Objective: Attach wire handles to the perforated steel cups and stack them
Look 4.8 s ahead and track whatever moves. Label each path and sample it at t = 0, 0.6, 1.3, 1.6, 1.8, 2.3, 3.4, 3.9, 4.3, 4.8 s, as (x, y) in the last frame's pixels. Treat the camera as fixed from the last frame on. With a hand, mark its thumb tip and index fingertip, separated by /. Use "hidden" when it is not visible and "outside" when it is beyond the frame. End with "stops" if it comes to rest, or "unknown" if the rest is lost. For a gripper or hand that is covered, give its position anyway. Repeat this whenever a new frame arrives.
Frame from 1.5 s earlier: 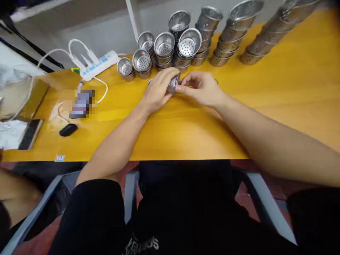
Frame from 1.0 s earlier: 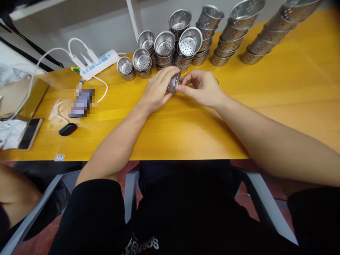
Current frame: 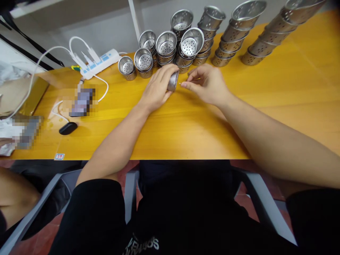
perforated steel cup: (173, 81) (154, 74) (158, 78) (158, 77) (158, 77) (155, 74) stops
perforated steel cup: (126, 67) (126, 67) (126, 67) (126, 67) (126, 67) (126, 67) (163, 70) (176, 76) (176, 84) (175, 82)
left hand: (175, 91)/(178, 70) (161, 79)/(151, 61) (165, 86)/(156, 68) (163, 88)/(155, 68) (164, 86)/(156, 69) (135, 62)/(129, 67) (164, 79)/(162, 65) (177, 91)/(171, 55) (178, 95)/(179, 70) (174, 91)/(180, 68)
right hand: (177, 85)/(187, 84) (210, 83)/(216, 80) (206, 88)/(210, 87) (206, 88)/(209, 87) (205, 88)/(208, 88) (207, 85)/(209, 82) (204, 73)/(201, 73) (175, 94)/(174, 85) (171, 105)/(171, 93) (171, 93)/(175, 93)

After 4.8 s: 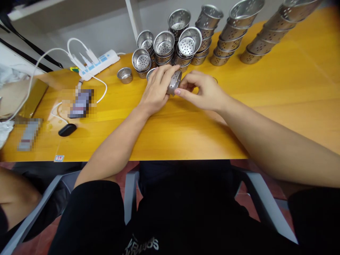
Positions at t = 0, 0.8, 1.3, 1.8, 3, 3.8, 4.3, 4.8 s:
perforated steel cup: (174, 82) (174, 83) (155, 70) (151, 68) (155, 73) (152, 70) stops
perforated steel cup: (125, 75) (125, 75) (125, 75) (125, 75) (125, 75) (128, 77) (147, 63) (173, 80)
left hand: (173, 91)/(179, 68) (174, 90)/(179, 71) (163, 79)/(146, 49) (161, 77)/(144, 58) (163, 82)/(151, 61) (136, 76)/(125, 81) (157, 82)/(131, 45) (178, 98)/(176, 67)
right hand: (170, 93)/(174, 93) (173, 95)/(174, 94) (193, 92)/(196, 87) unknown

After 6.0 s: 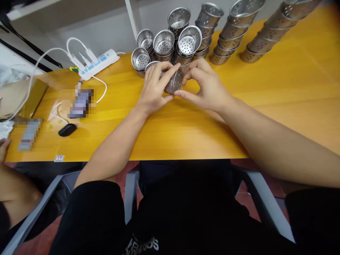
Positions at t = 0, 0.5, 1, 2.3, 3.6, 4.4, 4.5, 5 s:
perforated steel cup: (158, 88) (158, 88) (158, 88) (131, 84) (127, 85) stops
perforated steel cup: (174, 81) (173, 79) (145, 59) (119, 66) stops
perforated steel cup: (140, 59) (140, 59) (140, 59) (140, 59) (140, 57) (172, 85) (172, 85) (172, 89)
left hand: (177, 95)/(180, 66) (175, 93)/(175, 62) (152, 68)/(143, 45) (166, 81)/(155, 52) (155, 78)/(150, 64) (175, 96)/(171, 89) (176, 98)/(174, 80) (175, 103)/(174, 69)
right hand: (174, 97)/(175, 86) (176, 90)/(175, 85) (190, 83)/(195, 80) (186, 90)/(194, 88) (201, 83)/(201, 85) (173, 99)/(171, 87) (172, 100)/(168, 86) (170, 108)/(166, 95)

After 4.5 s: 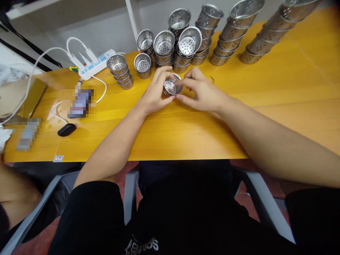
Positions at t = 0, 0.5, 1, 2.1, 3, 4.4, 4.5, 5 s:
perforated steel cup: (172, 85) (173, 90) (171, 87) (171, 88) (112, 52) (112, 58) stops
perforated steel cup: (142, 64) (142, 64) (142, 64) (142, 64) (142, 64) (142, 64) (142, 64) (149, 73)
perforated steel cup: (144, 75) (144, 75) (144, 75) (144, 75) (144, 75) hidden hidden (151, 81)
left hand: (177, 98)/(175, 80) (175, 103)/(174, 70) (174, 98)/(172, 70) (175, 102)/(177, 75) (170, 85)/(170, 54) (160, 87)/(156, 69) (159, 90)/(156, 73) (157, 84)/(151, 79)
right hand: (173, 100)/(169, 86) (170, 109)/(166, 95) (170, 109)/(163, 83) (173, 98)/(170, 91) (183, 91)/(189, 86) (190, 88)/(193, 88) (190, 88)/(192, 88) (187, 88)/(193, 88)

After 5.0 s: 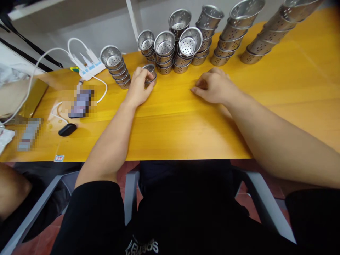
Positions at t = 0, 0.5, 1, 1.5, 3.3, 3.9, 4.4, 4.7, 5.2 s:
perforated steel cup: (149, 73) (165, 86) (167, 88) (161, 79) (176, 81) (154, 81) stops
perforated steel cup: (151, 81) (166, 94) (168, 97) (170, 100) (170, 100) (170, 100) (170, 100) (170, 100) (171, 92)
left hand: (157, 84)/(152, 79) (169, 98)/(166, 78) (172, 101)/(167, 73) (169, 89)/(156, 57) (170, 93)/(181, 71) (157, 90)/(149, 77) (157, 89)/(147, 76) (161, 75)/(156, 70) (173, 105)/(172, 76)
right hand: (187, 88)/(194, 88) (197, 88)/(200, 85) (197, 88)/(195, 91) (185, 82)/(182, 78) (176, 90)/(185, 85) (193, 88)/(198, 84) (199, 89)/(204, 88) (197, 86)/(203, 84) (175, 91)/(182, 87)

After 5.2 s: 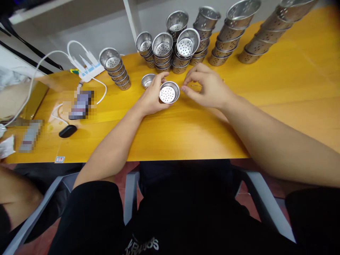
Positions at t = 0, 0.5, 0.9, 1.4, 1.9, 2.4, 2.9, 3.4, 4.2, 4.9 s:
perforated steel cup: (169, 93) (171, 88) (171, 88) (168, 90) (170, 91) (151, 70) (149, 75) stops
left hand: (172, 106)/(170, 77) (179, 101)/(176, 82) (178, 101)/(170, 75) (174, 106)/(172, 81) (177, 104)/(171, 82) (157, 78)/(143, 63) (156, 81)/(145, 71) (155, 82)/(145, 73) (159, 83)/(143, 67) (159, 81)/(143, 64)
right hand: (173, 92)/(180, 88) (166, 101)/(168, 95) (171, 96)/(172, 87) (174, 103)/(173, 97) (175, 102)/(173, 96) (183, 92)/(189, 89) (185, 90)/(195, 90) (186, 91)/(195, 91) (186, 82)/(187, 70) (177, 83)/(174, 65)

